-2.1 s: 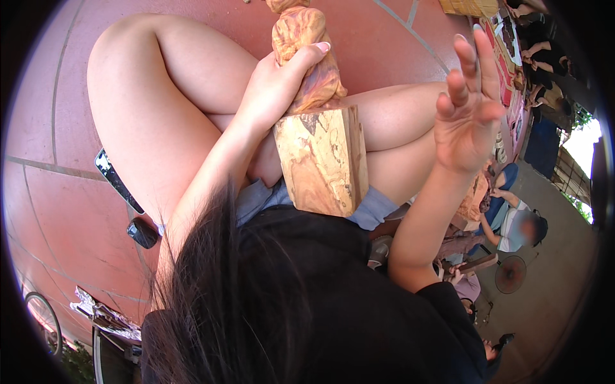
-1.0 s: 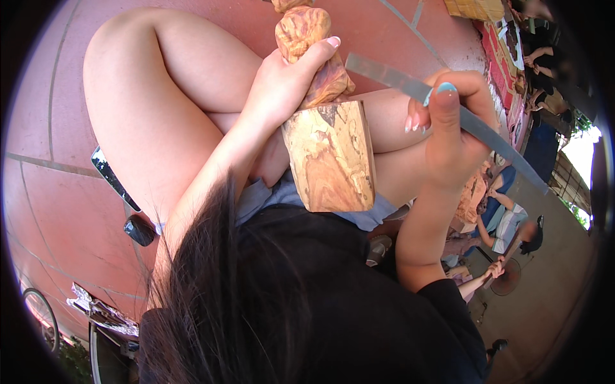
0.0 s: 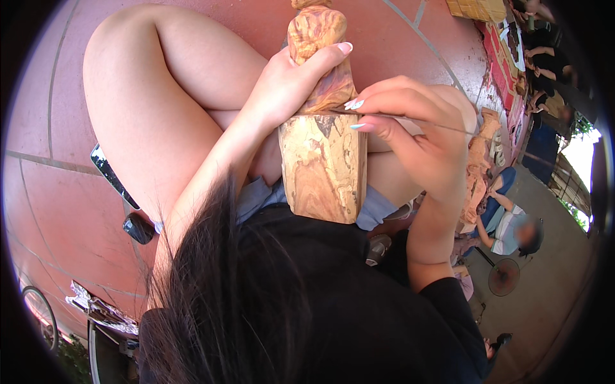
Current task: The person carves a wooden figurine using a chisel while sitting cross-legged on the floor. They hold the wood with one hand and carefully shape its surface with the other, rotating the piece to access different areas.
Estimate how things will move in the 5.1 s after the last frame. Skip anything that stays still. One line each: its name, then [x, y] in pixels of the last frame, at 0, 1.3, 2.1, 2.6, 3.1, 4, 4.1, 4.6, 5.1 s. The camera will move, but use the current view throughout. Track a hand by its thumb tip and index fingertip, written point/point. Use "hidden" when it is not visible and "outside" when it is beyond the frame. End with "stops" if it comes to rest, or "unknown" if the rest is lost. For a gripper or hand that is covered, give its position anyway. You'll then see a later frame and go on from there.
flat steel chisel: [415, 119] [430, 141] [412, 130] [445, 137] [463, 126] [433, 124] [461, 122] [442, 118] [434, 130]
left hand: [347, 48]/[340, 62] [344, 48]/[335, 60] [345, 51]/[335, 63] [336, 47]/[329, 63] [334, 46]/[328, 59] [336, 44]/[332, 57] [336, 48]/[332, 61] [329, 47]/[325, 60] [337, 45]/[331, 60]
right hand: [363, 120]/[371, 109] [364, 120]/[372, 113] [371, 119]/[374, 113] [376, 107]/[381, 102] [405, 96]/[406, 94] [384, 98]/[389, 94] [402, 97]/[407, 94] [383, 100]/[387, 99] [378, 108]/[381, 107]

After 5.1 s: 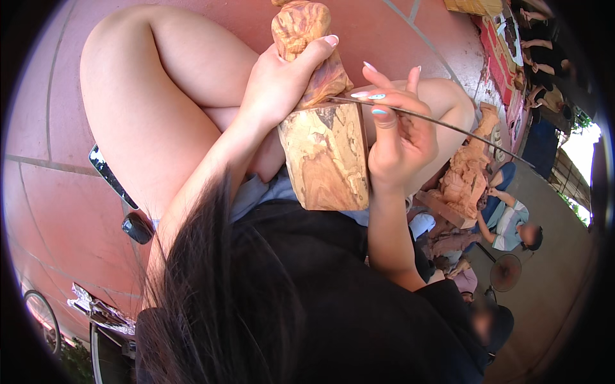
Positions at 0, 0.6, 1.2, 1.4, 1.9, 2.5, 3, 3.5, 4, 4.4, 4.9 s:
flat steel chisel: [430, 119] [447, 106] [445, 107] [411, 106] [464, 111] [440, 95] [404, 120] [444, 77] [447, 79] [447, 79] [457, 89]
right hand: [373, 99]/[376, 97] [389, 99]/[396, 93] [383, 96]/[384, 93] [371, 97]/[373, 93] [446, 103]/[444, 87] [329, 111]/[336, 100] [356, 106]/[363, 102] [338, 96]/[341, 89] [367, 73]/[374, 72] [370, 70]/[376, 69] [384, 75]/[390, 72]

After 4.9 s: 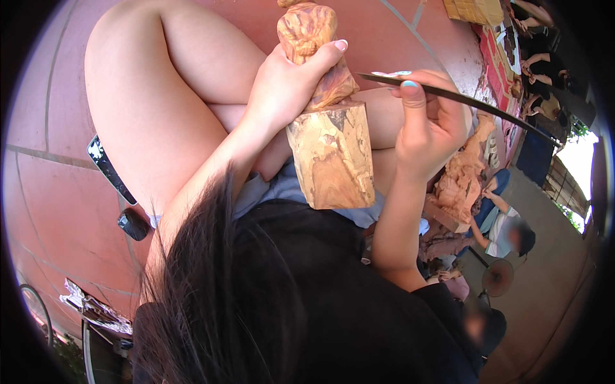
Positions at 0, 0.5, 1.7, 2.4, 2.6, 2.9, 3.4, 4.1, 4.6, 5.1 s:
carved wooden figurine: [322, 98] [319, 96] [335, 103] [340, 103] [339, 117] [340, 122] [346, 105] [336, 100] [314, 80] [311, 82]
flat steel chisel: [461, 99] [461, 96] [438, 120] [433, 137] [460, 157] [456, 163] [458, 207] [470, 191] [489, 160] [449, 137]
left hand: [338, 44]/[330, 55] [337, 53]/[330, 59] [347, 134]/[332, 44] [342, 130]/[332, 43] [318, 175]/[331, 49] [324, 189]/[330, 53] [324, 183]/[333, 16] [315, 182]/[320, 10] [308, 103]/[296, 7] [280, 37]/[329, 60]
right hand: [394, 82]/[400, 79] [436, 84]/[425, 76] [430, 103]/[435, 100] [422, 120]/[417, 110] [435, 148]/[427, 138] [404, 155]/[408, 158] [405, 188]/[417, 178] [412, 153]/[400, 157] [483, 130]/[455, 139] [426, 109]/[412, 78]

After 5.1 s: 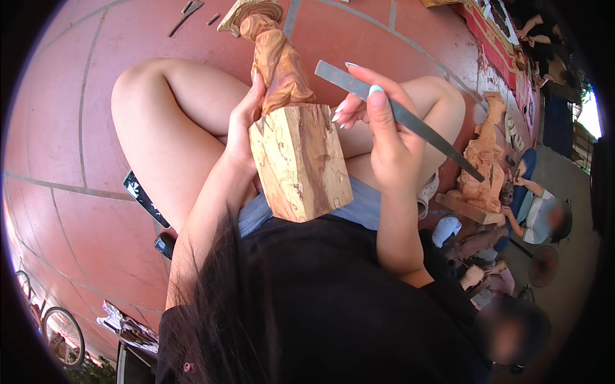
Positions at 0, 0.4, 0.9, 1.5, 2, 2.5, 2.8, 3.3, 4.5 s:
carved wooden figurine: [289, 104] [292, 110] [290, 110] [287, 112] [285, 111] [258, 116] [265, 100] [292, 97] [297, 104]
flat steel chisel: [404, 116] [390, 134] [391, 138] [390, 134] [402, 123] [393, 163] [387, 164] [390, 149] [398, 144]
left hand: [254, 73]/[302, 81] [250, 76]/[303, 81] [249, 77]/[301, 84] [241, 78]/[302, 86] [219, 85]/[303, 70] [211, 112]/[272, 61] [256, 93]/[268, 67] [281, 111]/[273, 60] [271, 130]/[261, 58]
right hand: [370, 97]/[353, 75] [331, 124]/[330, 107] [333, 120]/[331, 107] [338, 126]/[335, 113] [385, 112]/[361, 88] [385, 143]/[346, 110] [377, 137]/[350, 106] [382, 125]/[368, 99] [389, 117]/[373, 98]

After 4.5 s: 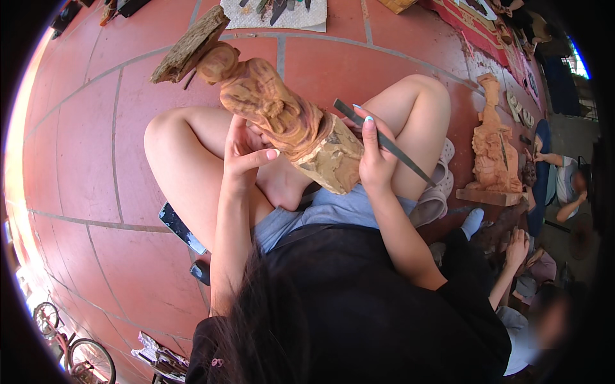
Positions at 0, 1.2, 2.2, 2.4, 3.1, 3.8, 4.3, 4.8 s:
carved wooden figurine: [293, 127] [218, 125] [214, 126] [214, 127] [306, 163] stops
flat steel chisel: [386, 142] [312, 117] [275, 111] [287, 99] [339, 79] [288, 74] [295, 72] [290, 82]
left hand: [276, 150]/[259, 97] [177, 146]/[209, 100] [165, 129]/[196, 95] [165, 129]/[200, 93] [293, 96]/[331, 116] [289, 99]/[325, 121] [280, 97]/[316, 116] [285, 95]/[320, 113]
right hand: [371, 121]/[355, 109] [257, 138]/[268, 136] [224, 125]/[247, 137] [266, 92]/[261, 124] [295, 126]/[300, 115] [285, 105]/[288, 108] [288, 100]/[296, 102] [286, 103]/[289, 101]

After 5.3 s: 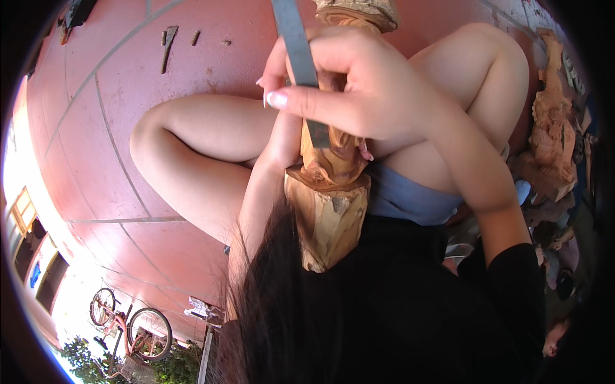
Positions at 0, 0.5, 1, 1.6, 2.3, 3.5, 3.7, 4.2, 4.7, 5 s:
flat steel chisel: [298, 50] [312, 25] [297, 49] [300, 39] [390, 66] [341, 53] [326, 57] [320, 47] [312, 52] [317, 37]
left hand: [292, 65]/[348, 80] [299, 62]/[354, 78] [297, 65]/[350, 78] [304, 70]/[357, 84] [295, 62]/[360, 94] [287, 62]/[360, 100] [288, 57]/[344, 104] [290, 61]/[356, 93] [291, 62]/[355, 95] [301, 62]/[357, 92]
right hand: [284, 97]/[284, 90] [286, 67]/[291, 63] [278, 116]/[282, 103] [276, 88]/[280, 78] outside [307, 107]/[321, 100] [300, 113]/[311, 107] [293, 99]/[296, 97] [281, 105]/[304, 100] [284, 73]/[319, 71]

